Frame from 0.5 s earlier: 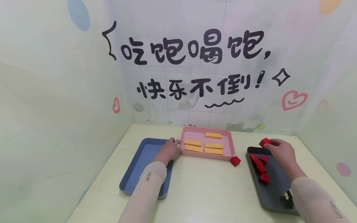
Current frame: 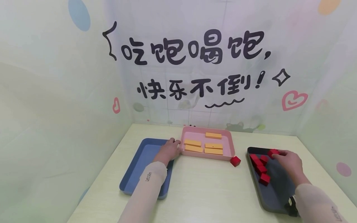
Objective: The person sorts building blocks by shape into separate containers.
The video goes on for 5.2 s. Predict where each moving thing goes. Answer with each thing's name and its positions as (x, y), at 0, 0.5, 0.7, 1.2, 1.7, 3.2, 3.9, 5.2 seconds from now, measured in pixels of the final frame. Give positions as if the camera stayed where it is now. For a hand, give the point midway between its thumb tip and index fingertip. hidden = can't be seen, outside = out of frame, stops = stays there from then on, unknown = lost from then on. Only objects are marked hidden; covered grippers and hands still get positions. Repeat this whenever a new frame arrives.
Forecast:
red cube block: (273, 154) (272, 159) (272, 159) (273, 161) (271, 168) (272, 168) (272, 168) hidden
red cube block: (235, 161) (235, 161) (235, 161) (235, 161) (235, 161) (235, 161) (231, 162) (273, 165)
right hand: (271, 154) (269, 158) (269, 159) (270, 161) (269, 162) (230, 163) (228, 163) (269, 165)

